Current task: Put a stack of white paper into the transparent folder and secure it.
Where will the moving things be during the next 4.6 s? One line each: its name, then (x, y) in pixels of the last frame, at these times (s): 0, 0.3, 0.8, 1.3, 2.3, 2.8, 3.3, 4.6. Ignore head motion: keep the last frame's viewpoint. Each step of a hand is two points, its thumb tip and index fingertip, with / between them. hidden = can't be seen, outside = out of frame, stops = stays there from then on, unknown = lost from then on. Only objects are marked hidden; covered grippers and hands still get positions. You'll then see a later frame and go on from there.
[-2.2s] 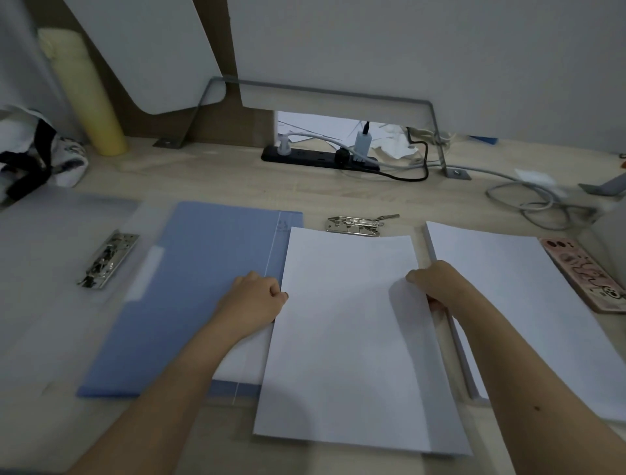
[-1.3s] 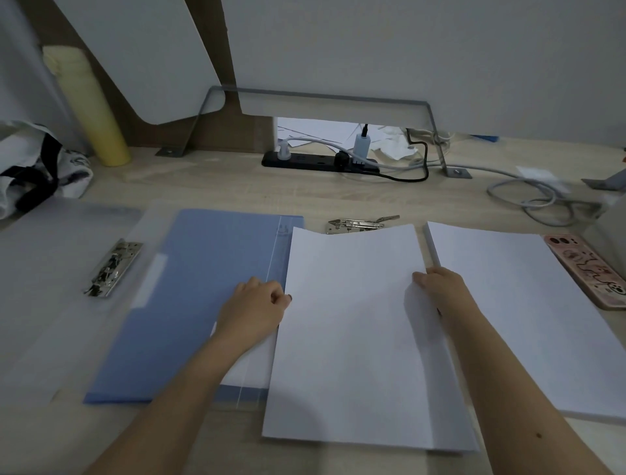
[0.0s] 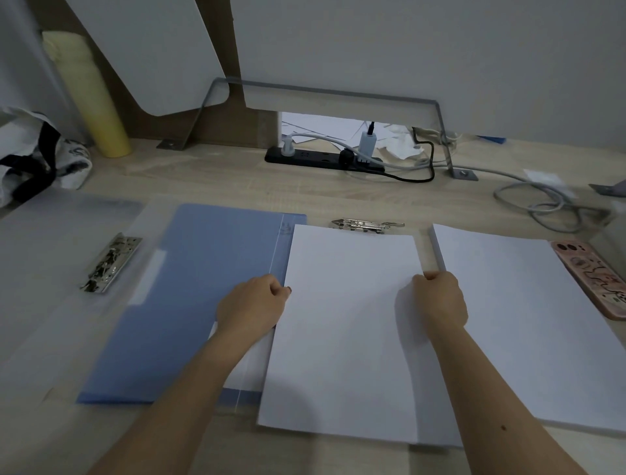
stack of white paper: (358, 323) (352, 316) (352, 313) (350, 312) (341, 295) (344, 293) (379, 303) (379, 303)
left hand: (283, 281)/(276, 300) (283, 275)/(275, 296) (285, 274)/(272, 293) (293, 278)/(319, 247) (342, 291)/(326, 255) (343, 290)/(325, 259) (367, 279)/(365, 254) (489, 290)/(510, 299)
right hand: (424, 281)/(419, 282) (421, 273)/(422, 269) (420, 272)/(423, 269) (422, 282)/(413, 266) (357, 222)/(347, 196) (338, 232)/(338, 219) (455, 272)/(443, 263) (491, 296)/(483, 301)

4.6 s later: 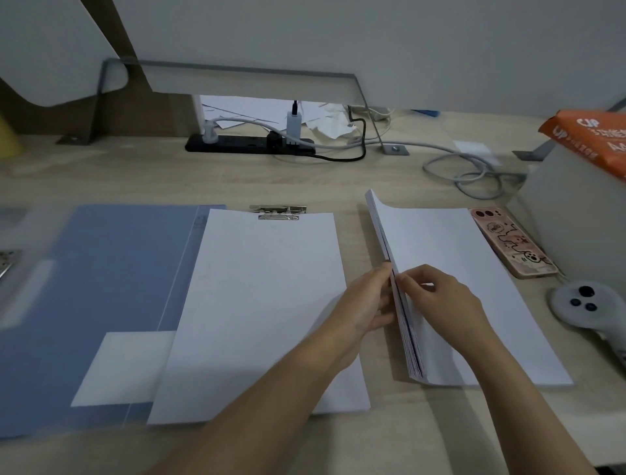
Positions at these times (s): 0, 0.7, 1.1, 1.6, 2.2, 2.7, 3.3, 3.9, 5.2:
stack of white paper: (460, 284) (459, 284) (420, 259) (217, 260) (184, 299) (178, 299) (183, 303) (189, 303) (180, 288)
transparent folder with metal clips: (174, 302) (174, 302) (174, 302) (174, 302) (174, 302) (152, 301) (151, 300) (173, 293) (183, 287)
left hand: (394, 265)/(414, 271) (398, 273)/(387, 273) (350, 247)/(360, 235) (55, 260)/(70, 242) outside outside outside outside/(6, 250) outside/(3, 243)
right hand: (400, 271)/(397, 276) (422, 280)/(411, 294) (454, 249)/(469, 228) (211, 249)/(201, 238) (152, 283)/(151, 275) (150, 283)/(158, 273) (154, 284)/(165, 274) (148, 288)/(146, 282) (131, 278)/(152, 265)

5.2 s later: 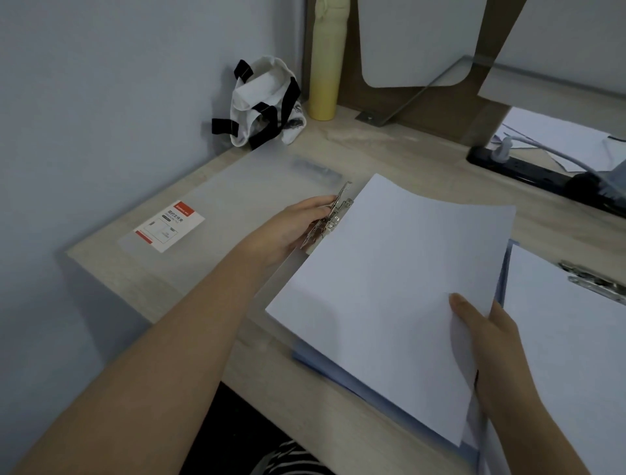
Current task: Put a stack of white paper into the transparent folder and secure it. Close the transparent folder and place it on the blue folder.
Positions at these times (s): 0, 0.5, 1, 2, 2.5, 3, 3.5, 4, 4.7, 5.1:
stack of white paper: (401, 289) (394, 291) (391, 291) (386, 293) (387, 290) (515, 301) outside (597, 367) (526, 361) (539, 347)
transparent folder with metal clips: (450, 309) (447, 312) (452, 313) (462, 327) (473, 323) (543, 348) outside (603, 370) (516, 357) (530, 343)
blue folder: (381, 387) (381, 387) (381, 387) (381, 387) (381, 387) (381, 387) (381, 387) (381, 387) (400, 315) (403, 290)
left hand: (330, 211)/(342, 202) (335, 202)/(351, 198) (326, 186)/(341, 210) (318, 235)/(317, 251) (309, 239)/(317, 247) (540, 216)/(585, 203) (549, 351)/(522, 333) (540, 318)/(525, 317) (380, 279)/(378, 280) (354, 233)/(369, 234)
right hand: (452, 292)/(453, 281) (447, 291)/(450, 282) (444, 291)/(446, 284) (447, 293)/(450, 279) (440, 297)/(475, 271) (558, 262)/(498, 260) outside outside outside/(613, 365) outside/(614, 365)

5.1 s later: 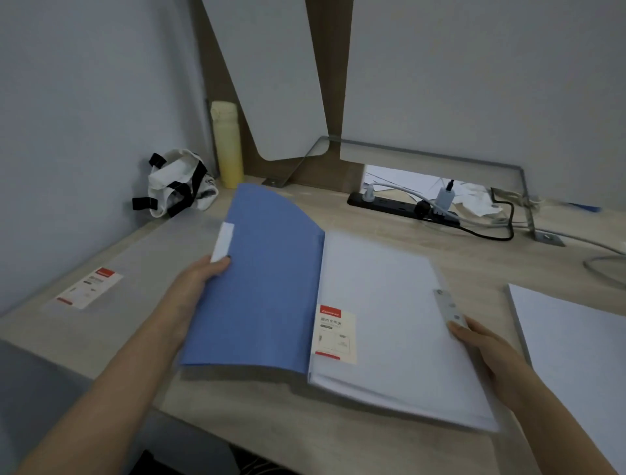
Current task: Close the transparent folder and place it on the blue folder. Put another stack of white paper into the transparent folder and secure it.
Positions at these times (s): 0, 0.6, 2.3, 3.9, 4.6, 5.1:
stack of white paper: (393, 321) (398, 359) hidden hidden hidden hidden
transparent folder with metal clips: (391, 321) (397, 349) (254, 383) hidden hidden hidden
transparent folder with metal clips: (147, 284) (147, 284) (162, 291) (504, 321) (425, 343) (434, 338)
blue folder: (266, 289) (317, 259) (330, 309) (336, 308) (235, 284) (231, 289)
left hand: (236, 260)/(249, 260) (247, 258)/(266, 265) (128, 300)/(95, 281) (429, 330)/(415, 293) (341, 312)/(337, 284) (370, 321)/(362, 292)
right hand: (446, 327)/(437, 320) (450, 325)/(444, 313) (210, 304)/(213, 296) (602, 375)/(576, 356) (500, 381)/(505, 372) (523, 355)/(502, 349)

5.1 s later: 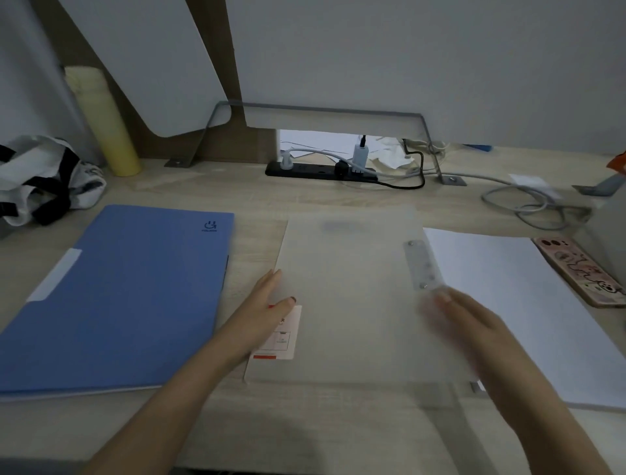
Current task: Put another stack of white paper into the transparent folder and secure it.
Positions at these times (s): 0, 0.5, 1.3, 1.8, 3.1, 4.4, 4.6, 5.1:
transparent folder with metal clips: (354, 296) (285, 272) (260, 291) (261, 289) (274, 289) stops
left hand: (293, 293)/(283, 265) (213, 213)/(267, 251) (160, 279)/(137, 253) (152, 283)/(116, 254) (147, 248)/(113, 212) (319, 248)/(309, 224) stops
right hand: (429, 293)/(414, 291) (270, 237)/(265, 206) (239, 321)/(240, 280) (238, 304)/(248, 267) (247, 302)/(250, 265) (327, 231)/(328, 224) (327, 229)/(326, 221) (370, 210)/(375, 199)

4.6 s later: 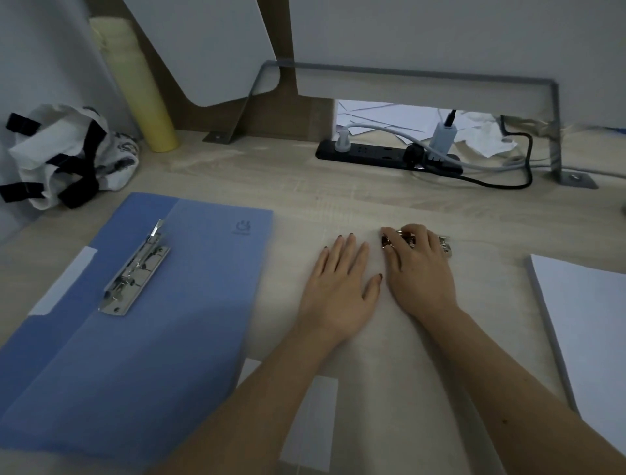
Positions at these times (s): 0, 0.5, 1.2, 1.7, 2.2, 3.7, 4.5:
stack of white paper: (590, 338) (590, 338) (590, 338) (590, 338) outside outside outside
left hand: (380, 273)/(365, 234) (379, 275)/(367, 232) (484, 315)/(474, 289) (607, 365)/(610, 370) outside outside (619, 372)/(618, 346)
right hand: (390, 245)/(388, 230) (454, 223)/(462, 206) outside/(624, 330) outside/(625, 363) outside outside outside

